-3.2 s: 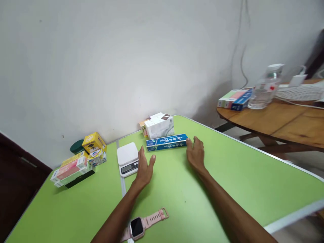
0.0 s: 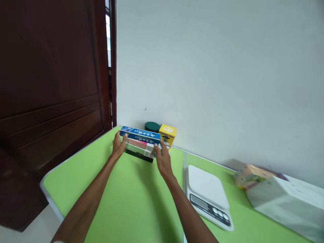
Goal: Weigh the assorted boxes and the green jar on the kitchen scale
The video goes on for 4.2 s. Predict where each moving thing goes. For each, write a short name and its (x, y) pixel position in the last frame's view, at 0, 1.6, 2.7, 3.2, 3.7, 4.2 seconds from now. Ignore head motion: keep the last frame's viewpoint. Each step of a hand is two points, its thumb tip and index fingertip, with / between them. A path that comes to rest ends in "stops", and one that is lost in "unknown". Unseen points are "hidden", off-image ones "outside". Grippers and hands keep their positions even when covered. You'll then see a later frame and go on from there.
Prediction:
large white box: (289, 206) (316, 221) (218, 180) (224, 183) (186, 168) (133, 154)
left hand: (125, 134)/(121, 130) (322, 239)/(286, 193) (184, 189)/(172, 166) (209, 202)/(194, 172) (178, 183)/(160, 159) (127, 164)/(120, 153)
right hand: (155, 145)/(156, 139) outside (275, 227)/(251, 205) (262, 220)/(253, 200) (208, 197)/(213, 177) (140, 173)/(147, 159)

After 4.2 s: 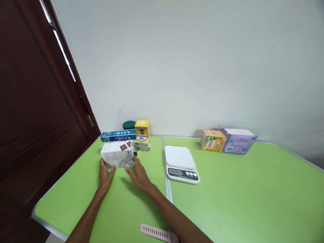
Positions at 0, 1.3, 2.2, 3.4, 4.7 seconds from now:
small orange pack: (213, 140) (217, 137) (207, 151) (185, 153) (109, 169)
left hand: (116, 166)/(107, 158) (230, 146)/(215, 132) (212, 161)/(202, 145) (169, 163)/(159, 153) (110, 173)/(105, 162)
right hand: (126, 169)/(132, 155) (221, 147)/(227, 142) (227, 165)/(219, 157) (205, 166)/(202, 158) (111, 184)/(114, 165)

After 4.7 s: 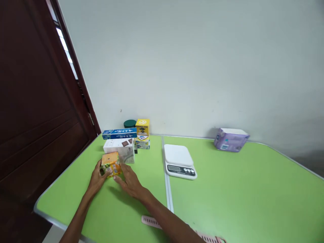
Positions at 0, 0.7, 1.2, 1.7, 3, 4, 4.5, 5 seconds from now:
purple and white pack: (231, 140) (231, 140) (231, 140) (233, 138) (180, 149) (180, 149) (147, 150) (135, 160)
left hand: (112, 168)/(107, 158) (177, 173)/(168, 153) (241, 162)/(219, 146) (240, 154)/(221, 135) (176, 163)/(164, 146) (181, 168)/(168, 148) (151, 171)/(138, 154) (137, 179)/(126, 163)
right hand: (114, 178)/(116, 161) (221, 164)/(225, 159) (263, 147)/(258, 144) (262, 141)/(244, 138) (204, 158)/(197, 153) (191, 159)/(189, 149) (155, 162)/(156, 148) (140, 171)/(141, 158)

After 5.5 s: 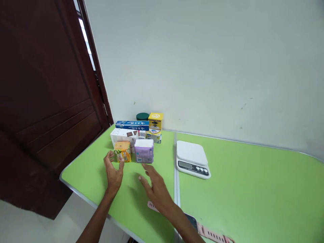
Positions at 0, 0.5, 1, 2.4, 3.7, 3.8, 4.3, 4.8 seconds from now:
small orange pack: (123, 151) (122, 150) (124, 165) (191, 145) (239, 145) (238, 142) (241, 140) (241, 141)
left hand: (123, 158)/(112, 151) (126, 158)/(121, 150) (128, 176)/(122, 164) (172, 152)/(165, 145) (246, 152)/(237, 141) (244, 149)/(237, 138) (250, 151)/(236, 133) (160, 162)/(150, 149)
right hand: (141, 175)/(141, 162) (120, 162)/(128, 149) unknown

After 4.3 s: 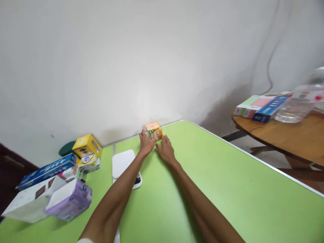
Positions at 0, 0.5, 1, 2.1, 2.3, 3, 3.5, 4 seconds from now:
purple and white pack: (70, 200) (70, 200) (72, 199) (120, 161) (120, 161) (158, 151) (174, 128) (169, 127)
left hand: (158, 139)/(147, 128) (72, 218)/(57, 208) (77, 211)/(69, 202) (109, 184)/(102, 173) (110, 181)/(101, 170) (150, 161)/(145, 144) (157, 135)/(151, 129) (153, 137)/(148, 131)
right hand: (157, 143)/(160, 134) (148, 163)/(154, 153) (71, 213)/(76, 184) (137, 172)/(144, 159) (136, 170)/(143, 158) (160, 160)/(163, 147) (177, 135)/(177, 126) (178, 141)/(177, 134)

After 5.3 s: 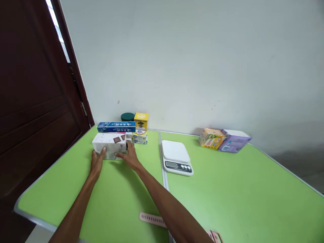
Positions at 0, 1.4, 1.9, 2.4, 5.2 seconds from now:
large white box: (110, 145) (179, 143) (179, 143) (206, 145) (234, 150)
left hand: (104, 147)/(101, 147) (161, 153)/(153, 145) (160, 152)/(150, 143) (202, 155)/(188, 140) (104, 132)/(111, 133)

